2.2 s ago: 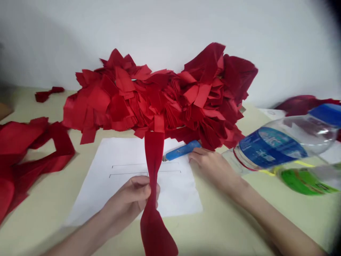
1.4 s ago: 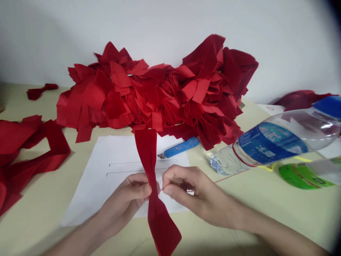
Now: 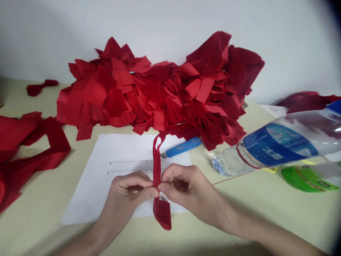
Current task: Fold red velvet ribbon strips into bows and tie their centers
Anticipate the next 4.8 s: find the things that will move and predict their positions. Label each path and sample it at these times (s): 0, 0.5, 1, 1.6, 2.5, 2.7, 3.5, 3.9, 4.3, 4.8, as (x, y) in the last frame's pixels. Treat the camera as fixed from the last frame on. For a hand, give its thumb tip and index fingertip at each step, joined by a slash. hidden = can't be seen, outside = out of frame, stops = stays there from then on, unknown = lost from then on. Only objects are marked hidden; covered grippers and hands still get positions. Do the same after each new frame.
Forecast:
red velvet ribbon bow: (157, 188) (156, 185) (153, 186) (154, 190) (164, 213) (161, 201) (161, 211) (161, 203) (160, 225) (157, 222)
clear water bottle with blue label: (280, 143) (280, 143) (280, 143) (280, 143) (280, 143) (280, 143) (280, 143) (286, 144) (284, 147) (285, 154)
thin red thread: (224, 181) (222, 181) (164, 187) (161, 180) (231, 181) (238, 180) (234, 182) (233, 184) (230, 186) (204, 180)
left hand: (161, 192)/(157, 192) (158, 190)/(158, 190) (155, 181)/(155, 186) (157, 184)/(156, 191) (164, 223)/(162, 225) (163, 202)/(160, 204) (163, 217)/(162, 214) (163, 212)/(163, 216) (165, 231)/(163, 241) (164, 226)/(164, 230)
right hand: (161, 185)/(163, 192) (159, 182)/(163, 188) (164, 188)/(163, 190) (166, 175)/(172, 183) (173, 217)/(174, 232) (175, 201)/(173, 212) (172, 207)/(172, 214) (170, 211)/(170, 224) (170, 220)/(171, 238) (171, 220)/(176, 234)

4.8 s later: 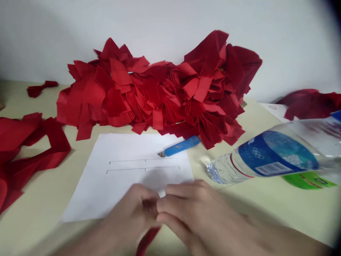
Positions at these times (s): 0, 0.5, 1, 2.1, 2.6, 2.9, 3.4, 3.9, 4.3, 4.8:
red velvet ribbon bow: (155, 219) (152, 201) (144, 178) (142, 178) (141, 177) (152, 185) (159, 186) (160, 186) (158, 187) (161, 187)
blue utility knife: (180, 146) (180, 146) (178, 152) (175, 163) (175, 148) (176, 139) stops
clear water bottle with blue label: (278, 151) (279, 155) (274, 147) (267, 143) (267, 138) stops
thin red thread: (201, 178) (177, 173) (157, 168) (158, 169) (183, 168) (199, 168) stops
left hand: (162, 222)/(162, 227) (155, 205)/(152, 211) (146, 176)/(146, 176) (143, 176)/(146, 180) (142, 173)/(148, 170) (152, 180)/(156, 177) (160, 182)/(165, 179) (160, 183)/(159, 182) (163, 189)/(164, 185) (161, 185)/(163, 176)
right hand: (168, 216)/(173, 230) (168, 171)/(162, 170) (173, 165)/(170, 158) (167, 174)/(168, 169) (173, 162)/(166, 148) (161, 188)/(159, 172) (165, 180)/(163, 188) (163, 182)/(164, 190) (163, 186)/(164, 192) (166, 181)/(167, 189)

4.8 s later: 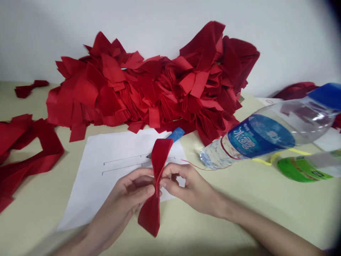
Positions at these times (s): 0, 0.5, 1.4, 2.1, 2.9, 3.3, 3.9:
red velvet ribbon bow: (157, 186) (156, 186) (159, 190) (160, 193) (162, 177) (152, 160) (149, 159)
left hand: (158, 185)/(160, 175) (157, 183)/(160, 178) (156, 187)/(158, 184) (160, 190)/(158, 192) (154, 192)/(154, 179) (126, 164)/(128, 157) (114, 165)/(120, 156)
right hand: (163, 181)/(164, 188) (160, 183)/(162, 189) (158, 185)/(158, 184) (158, 192)/(157, 189) (179, 149)/(176, 152) (180, 150)/(177, 148) (181, 150)/(179, 148)

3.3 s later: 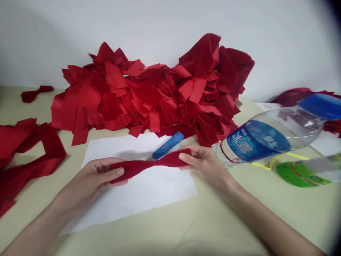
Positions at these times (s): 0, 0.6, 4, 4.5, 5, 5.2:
long red velvet ribbon strip: hidden hidden (202, 172) (192, 179) (181, 188) (162, 179)
long red velvet ribbon strip: hidden hidden (82, 176) (60, 173) (39, 170) (39, 170)
left hand: (127, 168)/(129, 161) (115, 168)/(121, 160) (117, 184)/(120, 182) (74, 155)/(76, 141) (136, 183)/(127, 179) (145, 199)/(154, 192)

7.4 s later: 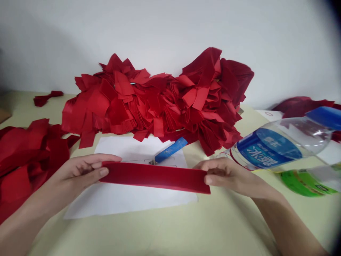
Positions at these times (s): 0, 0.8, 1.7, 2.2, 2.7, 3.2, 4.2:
long red velvet ribbon strip: (156, 177) (157, 165) (151, 177) (165, 184) (137, 192) (164, 185) (168, 190)
right hand: (202, 176)/(200, 179) (198, 158)/(201, 160) (191, 162)/(190, 164) (159, 208)/(155, 213) (217, 162)/(215, 162) (201, 176)/(200, 178) (193, 176)/(193, 180)

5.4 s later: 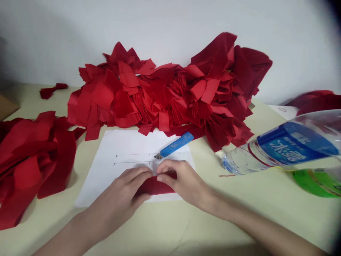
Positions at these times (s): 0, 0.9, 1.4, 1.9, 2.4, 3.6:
left hand: (146, 190)/(155, 176) (145, 188)/(154, 183) (146, 190)/(157, 186) (143, 198)/(151, 192) (144, 210)/(148, 198) (129, 213)/(142, 193)
right hand: (160, 176)/(155, 177) (158, 177)/(154, 181) (156, 178)/(155, 183) (182, 188)/(175, 188) (182, 197)/(173, 191) (186, 199)/(182, 205)

